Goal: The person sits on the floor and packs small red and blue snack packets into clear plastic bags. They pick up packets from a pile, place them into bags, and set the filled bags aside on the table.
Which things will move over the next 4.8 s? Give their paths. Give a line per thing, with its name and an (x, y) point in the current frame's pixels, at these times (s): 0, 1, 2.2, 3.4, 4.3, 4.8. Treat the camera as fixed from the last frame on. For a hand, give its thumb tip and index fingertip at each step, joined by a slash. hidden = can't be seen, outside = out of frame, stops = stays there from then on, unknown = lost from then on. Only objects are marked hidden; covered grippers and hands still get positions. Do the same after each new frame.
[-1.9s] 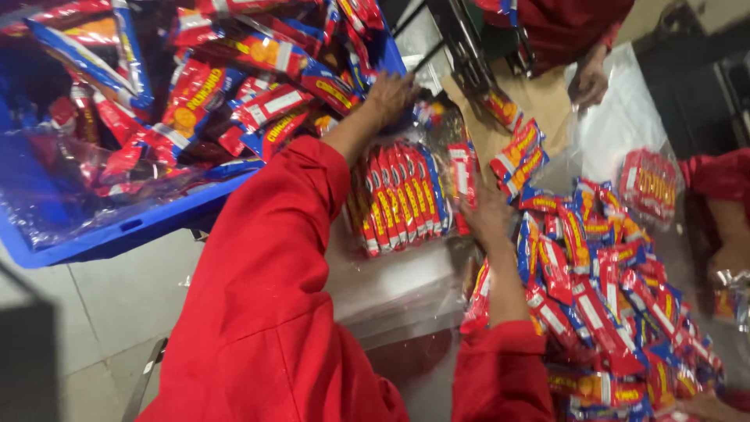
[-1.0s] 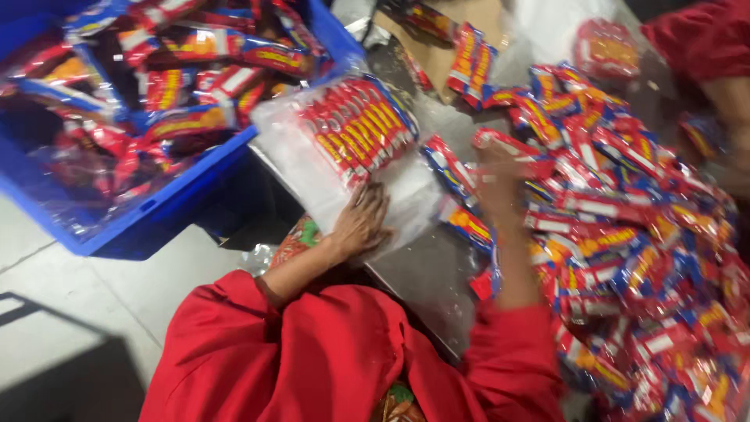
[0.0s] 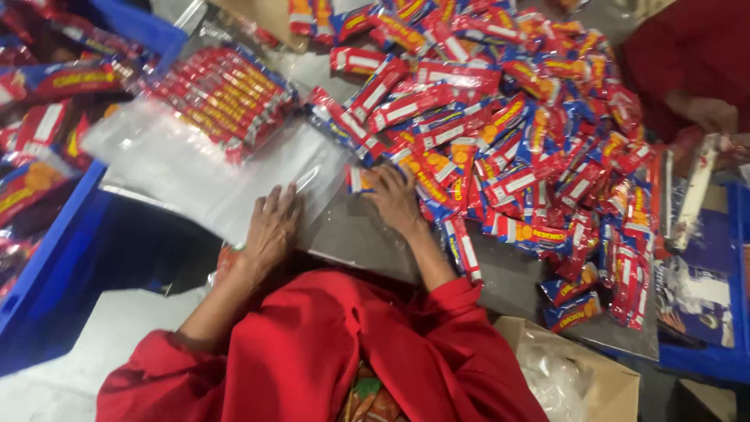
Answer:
clear plastic bag: (299, 176) (288, 179) (310, 189) (300, 187) (317, 183) (316, 170)
bunch of cracker packets: (381, 178) (407, 174) (469, 241) (377, 187) (346, 156) (323, 156)
left hand: (293, 222)/(301, 195) (286, 199)/(279, 192) (312, 203)/(315, 191) (274, 203)/(282, 169) (321, 254)/(336, 217) (308, 235)/(314, 206)
right hand: (362, 194)/(366, 170) (409, 199)/(416, 161) (465, 269)/(497, 239) (378, 218)/(388, 171) (348, 173)/(352, 159) (337, 178)/(349, 154)

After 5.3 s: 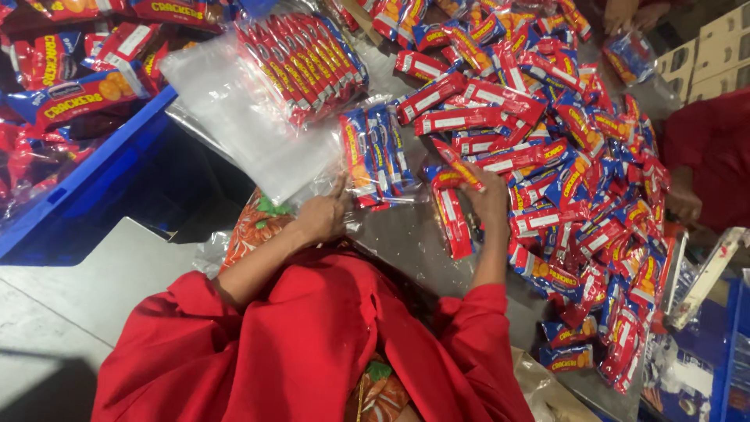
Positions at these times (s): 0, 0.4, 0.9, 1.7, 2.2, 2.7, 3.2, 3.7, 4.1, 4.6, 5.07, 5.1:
clear plastic bag: (369, 158) (381, 156) (382, 162) (396, 166) (371, 155) (374, 159) (383, 158) (379, 149) (385, 149) stops
bunch of cracker packets: (375, 152) (385, 154) (385, 160) (403, 159) (381, 136) (388, 149) (398, 150) (396, 145) (403, 147) stops
small bunch of cracker packets: (457, 165) (462, 139) (458, 191) (419, 267) (359, 187) (365, 180) (367, 169) (361, 148) (367, 147) stops
red and blue cracker packet: hidden hidden hidden hidden hidden hidden hidden hidden (512, 207) (463, 264) (454, 222) (447, 228)
left hand: (341, 224)/(348, 200) (347, 223)/(355, 188) (357, 226)/(363, 192) (367, 225)/(373, 183) (349, 233)/(348, 194) (350, 222)/(357, 192) (363, 226)/(369, 197) (342, 224)/(347, 198) (348, 216)/(350, 199) (349, 213)/(350, 207) (352, 216)/(356, 195) (353, 215)/(357, 195)
right hand: (466, 185)/(476, 162) (427, 159)/(470, 139) (458, 200)/(473, 181) (439, 281)/(434, 256) (395, 186)/(398, 185) (414, 161)/(426, 154) (398, 231)/(396, 221) (464, 160)/(467, 134) (498, 208)/(524, 199) (458, 276)/(471, 261) (438, 229)/(450, 221) (426, 232)/(446, 221)

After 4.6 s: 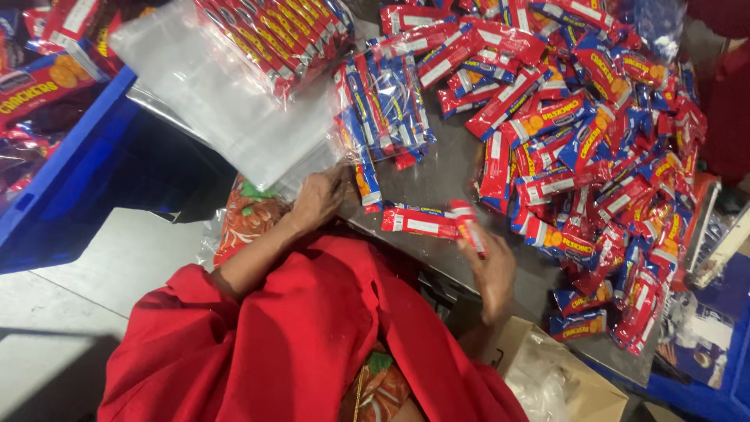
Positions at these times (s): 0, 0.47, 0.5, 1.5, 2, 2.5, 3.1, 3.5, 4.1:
clear plastic bag: (382, 111) (378, 110) (378, 109) (378, 105) (373, 105) (377, 106) (360, 103) (359, 114) (352, 104)
bunch of cracker packets: (400, 105) (397, 104) (397, 104) (397, 97) (394, 99) (397, 99) (380, 94) (385, 102) (376, 88)
red and blue cracker packet: (421, 222) (421, 222) (421, 222) (414, 213) (420, 187) (431, 206) (318, 190) (312, 143) (300, 134)
red and blue cracker packet: (468, 227) (457, 183) (449, 191) (461, 188) (454, 173) (465, 194) (360, 174) (346, 133) (340, 122)
left hand: (343, 182)/(343, 175) (347, 184)/(349, 161) (348, 184)/(350, 161) (356, 184)/(360, 158) (354, 190)/(357, 157) (349, 189)/(358, 159) (324, 175)/(312, 137) (330, 193)/(321, 151) (333, 190)/(325, 148)
right hand: (463, 240)/(476, 223) (439, 192)/(453, 183) (427, 196)/(449, 183) (445, 216)/(472, 190) (467, 182)/(474, 165) (459, 226)/(474, 197) (360, 197)/(377, 190) (378, 174)/(378, 169) (380, 156)/(381, 155)

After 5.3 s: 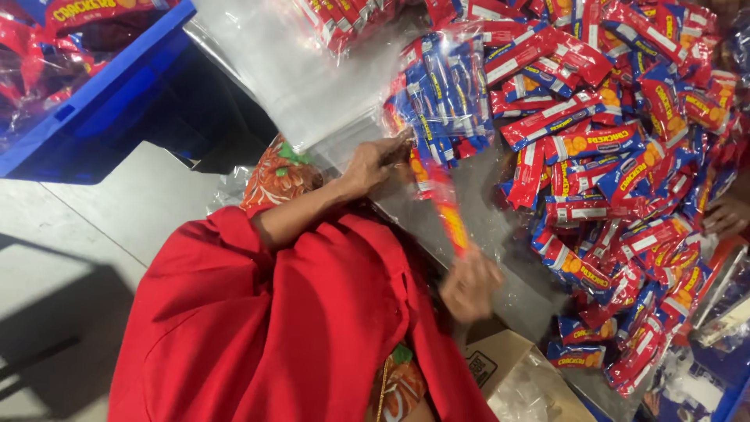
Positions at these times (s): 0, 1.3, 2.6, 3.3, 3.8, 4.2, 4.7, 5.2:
clear plastic bag: (439, 100) (421, 108) (434, 108) (418, 103) (403, 124) (400, 143) (400, 131) (388, 132)
bunch of cracker packets: (463, 89) (451, 102) (462, 103) (450, 99) (434, 125) (431, 145) (431, 137) (430, 131)
red and blue cracker packet: (448, 211) (393, 136) hidden hidden hidden hidden hidden hidden
red and blue cracker packet: (526, 173) (526, 173) (421, 198) (387, 119) hidden hidden hidden hidden
left hand: (386, 168)/(404, 132) (371, 171)/(384, 130) (394, 159)/(399, 146) (389, 188)/(415, 158) (377, 134)/(382, 118) (382, 119)/(387, 86) (397, 195)/(412, 175) (401, 204)/(412, 194)
right hand: (455, 256)/(462, 250) (398, 176)/(415, 169) (424, 230)/(429, 216) (407, 171)/(410, 160) (410, 196)/(419, 193) (397, 203)/(431, 160) (429, 197)/(432, 173) (412, 184)/(421, 159)

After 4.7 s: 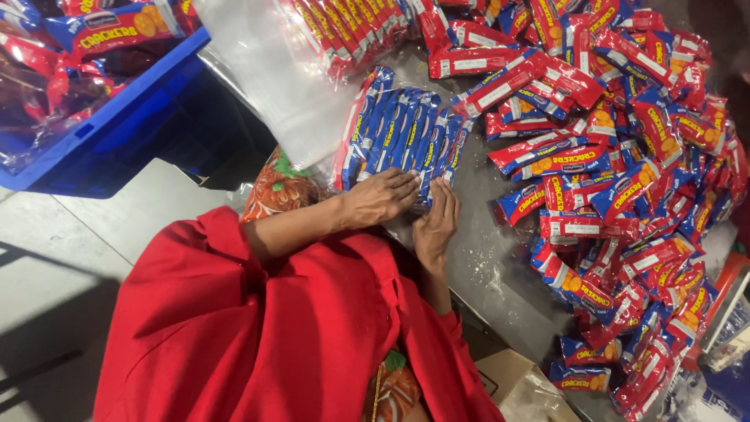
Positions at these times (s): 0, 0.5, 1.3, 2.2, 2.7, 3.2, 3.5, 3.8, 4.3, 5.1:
clear plastic bag: (401, 141) (389, 142) (397, 141) (717, 168) hidden hidden hidden hidden hidden hidden
pair of cracker packets: hidden hidden hidden hidden hidden (432, 66) (436, 107) (434, 123) (440, 131) (450, 131)
left hand: (401, 204)/(416, 184) (405, 213)/(416, 203) (348, 214)/(361, 197) (431, 234)/(479, 208) (455, 145)/(498, 98) (446, 90)/(480, 15) (442, 154)/(474, 89) (426, 257)/(461, 208) (362, 148)/(359, 115) (368, 165)/(369, 137)
right hand: (433, 206)/(435, 182) (416, 193)/(424, 168) (377, 181)/(388, 158) (592, 171)/(602, 166) outside (419, 49)/(439, 17) (427, 101)/(441, 65) (420, 118)/(440, 75) (421, 133)/(441, 80) (543, 132)/(590, 113)

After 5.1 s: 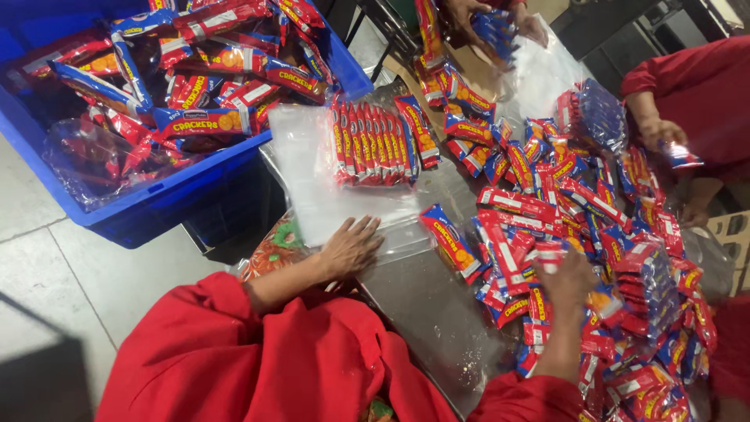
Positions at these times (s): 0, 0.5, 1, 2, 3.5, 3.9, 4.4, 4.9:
pair of cracker packets: (451, 243) (453, 234) (457, 286) (459, 299) (466, 289) stops
left hand: (376, 257)/(382, 234) (371, 269)/(393, 251) (383, 269)/(399, 253) (386, 252)/(387, 248) (388, 263)/(403, 241) (388, 262)/(398, 246) stops
right hand: (530, 260)/(569, 252) (439, 265)/(467, 242) (433, 314)/(459, 297) (432, 325)/(460, 309) (594, 392)/(638, 403) (536, 245)/(649, 228) (479, 238)/(540, 202) (396, 200)/(426, 163)

